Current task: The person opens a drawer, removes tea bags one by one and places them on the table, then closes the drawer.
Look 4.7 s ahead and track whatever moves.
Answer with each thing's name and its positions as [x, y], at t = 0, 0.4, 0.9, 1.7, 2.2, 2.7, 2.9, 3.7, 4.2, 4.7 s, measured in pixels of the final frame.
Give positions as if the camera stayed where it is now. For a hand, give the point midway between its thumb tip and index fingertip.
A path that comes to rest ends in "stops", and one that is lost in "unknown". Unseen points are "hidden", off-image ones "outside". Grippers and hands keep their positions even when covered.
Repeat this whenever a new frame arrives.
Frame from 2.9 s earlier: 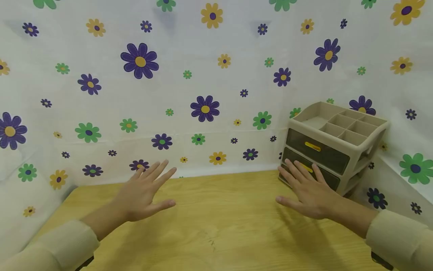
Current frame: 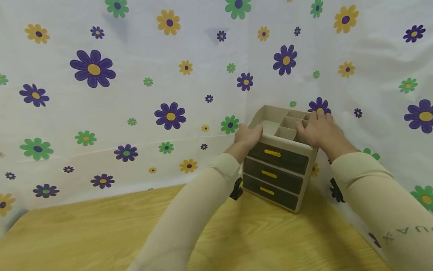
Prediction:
beige desktop drawer organizer: [277, 157] [264, 156] [246, 157] [221, 159] [201, 162] [170, 168] [162, 168] [164, 161] stops
translucent gray drawer with yellow handle: [275, 157] [263, 160] [246, 162] [222, 165] [202, 168] [171, 172] [164, 173] [165, 165] stops
left hand: [244, 130] [231, 136] [212, 137] [180, 139] [160, 144] [127, 150] [119, 151] [122, 145] [126, 146] [126, 151]
right hand: [294, 118] [275, 117] [257, 118] unknown

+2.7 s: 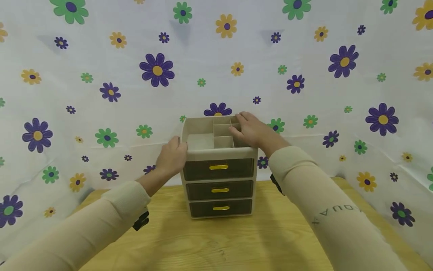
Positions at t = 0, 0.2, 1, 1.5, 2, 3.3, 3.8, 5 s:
beige desktop drawer organizer: [219, 164] [212, 163] [212, 158] stops
translucent gray drawer with yellow handle: [219, 169] [212, 169] [212, 161] [211, 161] [211, 161] [211, 161] [212, 163] [211, 169]
right hand: [226, 122] [220, 122] [219, 119] [222, 126] [211, 156] [204, 159] [203, 162] [203, 170]

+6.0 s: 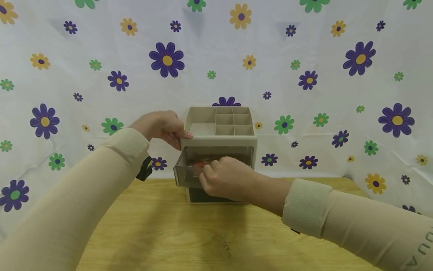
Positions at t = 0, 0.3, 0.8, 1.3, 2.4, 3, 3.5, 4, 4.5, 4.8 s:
green and black tea bag packet: hidden hidden hidden [233, 176] [232, 173] [233, 173] [235, 170] [237, 162] [242, 145] [254, 139]
right hand: [204, 173] [206, 178] [210, 184] [218, 160] [224, 170] [222, 166] [228, 159] [229, 153] [237, 134] [247, 126]

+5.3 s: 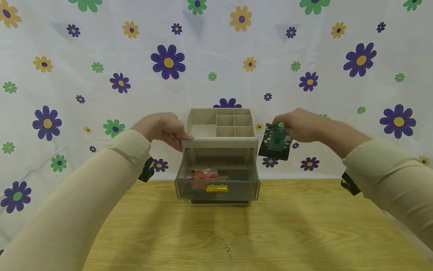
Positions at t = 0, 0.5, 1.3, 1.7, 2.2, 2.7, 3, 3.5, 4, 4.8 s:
green and black tea bag packet: [275, 142] [283, 153] [275, 179] [275, 184] [273, 186] stops
right hand: [268, 128] [273, 139] [266, 167] [266, 173] [267, 174] [266, 177] [266, 176] [270, 158] [251, 130] [206, 161]

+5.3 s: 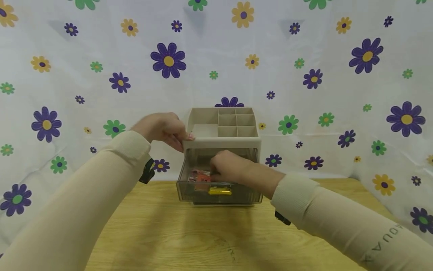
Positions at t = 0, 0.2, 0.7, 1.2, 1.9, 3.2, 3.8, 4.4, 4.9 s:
red and black tea bag packet: [204, 179] [203, 179] [203, 175] [207, 170] [229, 148] [305, 145] [304, 182] [301, 187] [300, 186]
right hand: [208, 173] [208, 171] [209, 166] [212, 155] [237, 131] [305, 133] [300, 166] [297, 172] [295, 174]

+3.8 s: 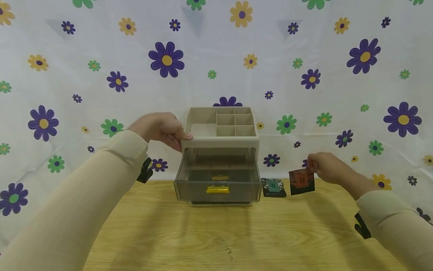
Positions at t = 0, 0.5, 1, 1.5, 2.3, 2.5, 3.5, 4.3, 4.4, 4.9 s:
translucent gray drawer with yellow handle: [218, 178] [218, 178] [218, 178] [218, 178] [218, 178] [218, 178] [218, 177] [220, 169] stops
right hand: [298, 166] [294, 172] [293, 174] [293, 172] [271, 166] [253, 183] [212, 183] [216, 171] [216, 169] [216, 165]

